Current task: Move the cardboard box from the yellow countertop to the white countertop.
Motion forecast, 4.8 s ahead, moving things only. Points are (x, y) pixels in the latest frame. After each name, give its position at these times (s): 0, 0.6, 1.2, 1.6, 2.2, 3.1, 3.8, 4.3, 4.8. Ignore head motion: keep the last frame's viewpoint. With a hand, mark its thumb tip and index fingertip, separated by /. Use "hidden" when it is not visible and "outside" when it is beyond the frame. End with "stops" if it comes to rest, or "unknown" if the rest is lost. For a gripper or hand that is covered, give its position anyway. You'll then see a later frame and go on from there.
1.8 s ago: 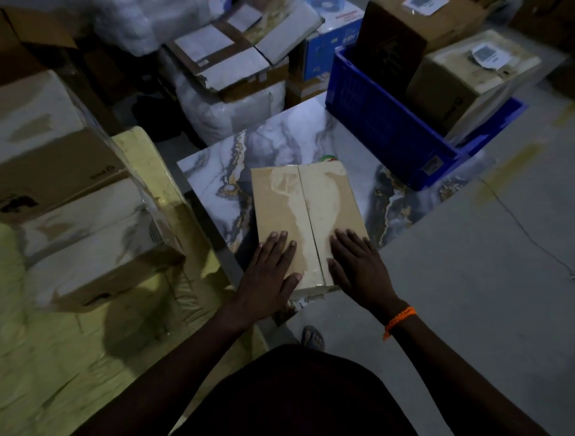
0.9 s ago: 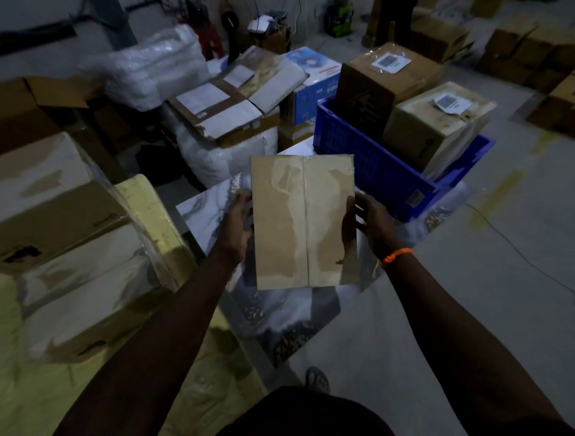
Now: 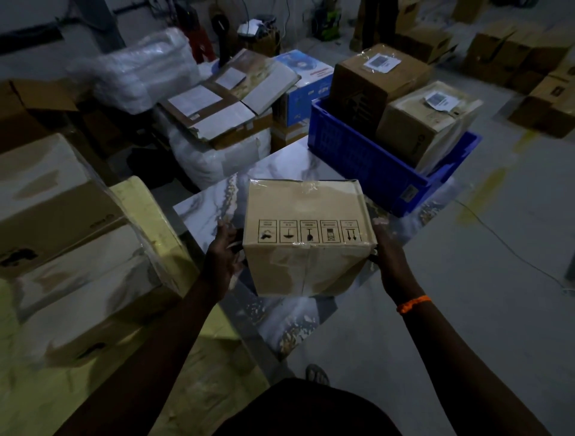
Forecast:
PICO cardboard box with clear tape: (308, 236) (309, 236) (307, 232) (307, 233) (336, 215) (314, 247) (315, 248) (313, 247) (312, 239)
left hand: (225, 222)/(251, 227) (293, 226)/(289, 201) (287, 249)/(285, 223) (290, 249)/(285, 220) (305, 227)/(289, 212) (281, 251)/(283, 225) (296, 249)/(288, 228) (288, 252)/(278, 225) (267, 224)/(253, 209)
right hand: (374, 217)/(360, 222) (308, 223)/(312, 200) (325, 249)/(327, 224) (347, 240)/(352, 222) (356, 206)/(384, 176) (293, 256)/(296, 234) (311, 250)/(315, 223) (335, 241)/(342, 216) (353, 207)/(359, 210)

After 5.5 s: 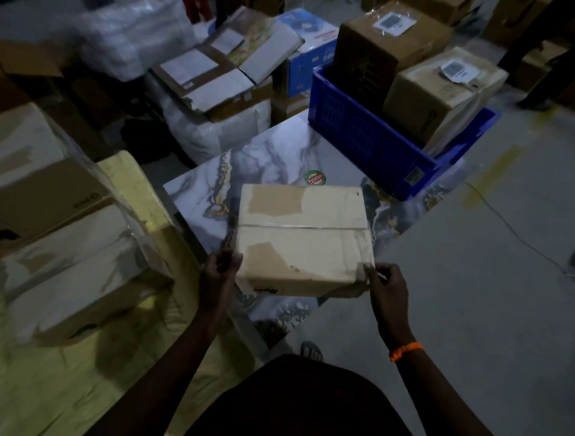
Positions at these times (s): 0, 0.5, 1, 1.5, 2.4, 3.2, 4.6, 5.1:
PICO cardboard box with clear tape: (305, 240) (301, 252) (305, 231) (312, 225) (312, 226) (312, 224) (306, 233) (301, 206)
left hand: (239, 254)/(234, 253) (253, 228)/(241, 222) (238, 188)/(236, 190) (253, 228)/(237, 216) (301, 220)/(298, 194) (269, 248)/(236, 206) (327, 309)/(320, 262) (298, 263)/(300, 225)
right hand: (366, 267)/(370, 272) (352, 234)/(359, 235) (383, 185)/(375, 190) (369, 232)/(386, 227) (318, 216)/(321, 193) (351, 220)/(367, 196) (363, 234)/(377, 227) (339, 251)/(334, 213)

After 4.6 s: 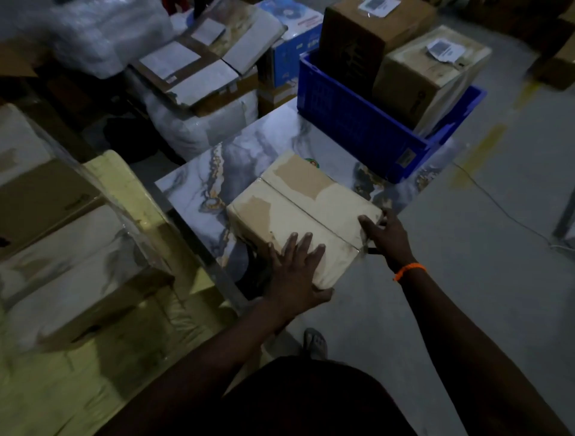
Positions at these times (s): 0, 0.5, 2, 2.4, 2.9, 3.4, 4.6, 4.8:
PICO cardboard box with clear tape: (304, 220) (297, 194) (298, 124) stops
cardboard box with brown tape and barcode labels: (83, 279) (83, 279) (83, 279) (79, 275) (93, 282) (134, 274) (284, 242) (293, 239)
left hand: (331, 291)/(320, 246) (299, 250)/(298, 212) (221, 218)/(211, 215) (59, 324)/(58, 321) (53, 333)/(37, 325) (42, 277)/(37, 261) (224, 273)/(213, 258) (232, 272)/(223, 258)
right hand: (361, 216)/(374, 209) (338, 235)/(331, 198) (255, 196)/(243, 180) (136, 278)/(141, 258) (126, 272)/(138, 275) (219, 274)/(214, 266) (349, 269)/(350, 266) (359, 261)/(360, 258)

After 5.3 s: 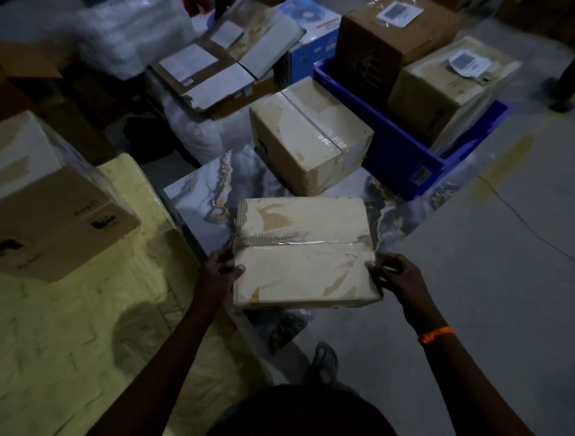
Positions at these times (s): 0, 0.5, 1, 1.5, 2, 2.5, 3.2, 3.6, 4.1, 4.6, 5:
cardboard box with brown tape and barcode labels: (306, 252) (309, 253) (308, 247) (304, 266) (315, 253) (307, 268) (306, 283) (307, 280) (309, 273) (312, 287) (325, 278)
left hand: (243, 267)/(232, 251) (256, 238)/(252, 214) (248, 230)/(252, 221) (245, 240)/(246, 239) (260, 232)/(257, 208) (229, 255)/(233, 255) (242, 249)/(243, 248) (262, 227)/(263, 224) (252, 200)/(257, 216) (248, 241)/(244, 246) (258, 241)/(254, 239)
right hand: (369, 267)/(375, 261) (362, 227)/(360, 235) (413, 255)/(400, 248) (397, 279)/(389, 278) (386, 237)/(391, 236) (416, 285)/(385, 283) (388, 268)/(389, 273) (372, 242)/(370, 249) (406, 226)/(395, 233) (422, 291)/(408, 293) (421, 295)/(416, 278)

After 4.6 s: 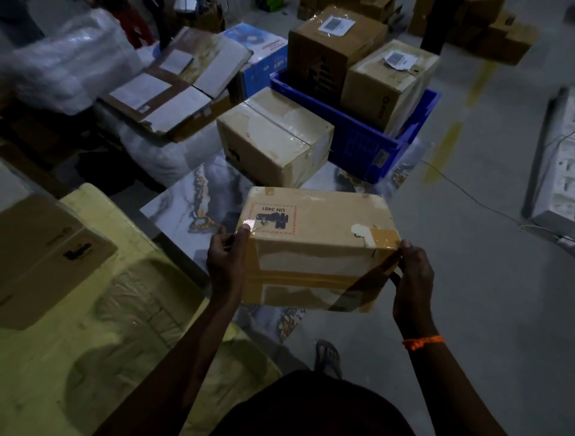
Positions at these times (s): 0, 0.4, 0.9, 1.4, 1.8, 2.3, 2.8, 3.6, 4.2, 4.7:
cardboard box with brown tape and barcode labels: (316, 247) (324, 239) (335, 232) (328, 227) (309, 207) (302, 221) (304, 221) (289, 262) (281, 279) (290, 277)
left hand: (244, 229)/(241, 236) (254, 228)/(249, 229) (285, 234)/(291, 215) (317, 236)/(324, 222) (248, 228)/(268, 202) (240, 213)/(245, 209) (243, 208)/(244, 203) (226, 282)/(223, 251) (225, 299)/(225, 289) (255, 262)/(249, 231)
right hand: (406, 241)/(394, 247) (405, 246)/(397, 236) (392, 280)/(389, 286) (382, 266)/(372, 276) (387, 228)/(378, 228) (387, 204)/(366, 205) (373, 204)/(360, 210) (346, 307)/(353, 285) (332, 303)/(337, 301) (332, 261)/(337, 243)

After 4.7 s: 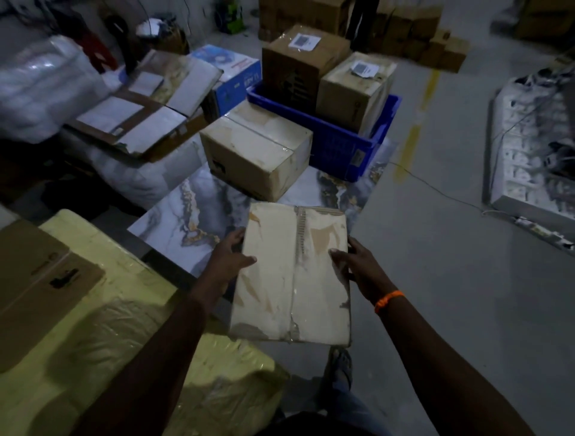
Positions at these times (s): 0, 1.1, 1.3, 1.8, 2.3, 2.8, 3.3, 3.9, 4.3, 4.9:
cardboard box with brown tape and barcode labels: (293, 272) (294, 237) (295, 237) (291, 238) (292, 237) (293, 239) (293, 238) (299, 263) (294, 280) (293, 275)
left hand: (258, 262)/(248, 234) (234, 238)/(233, 234) (232, 237)/(231, 234) (282, 229)/(278, 206) (282, 232)/(279, 213) (268, 274)/(266, 242) (247, 225)/(238, 207) (232, 276)/(235, 266) (249, 320)/(242, 311) (282, 267)/(274, 241)
right hand: (330, 253)/(332, 236) (345, 267)/(349, 243) (354, 263)/(352, 242) (298, 221)/(304, 190) (302, 228)/(302, 204) (313, 272)/(314, 241) (333, 216)/(351, 199) (352, 286)/(355, 266) (352, 311)/(348, 308) (301, 255)/(317, 229)

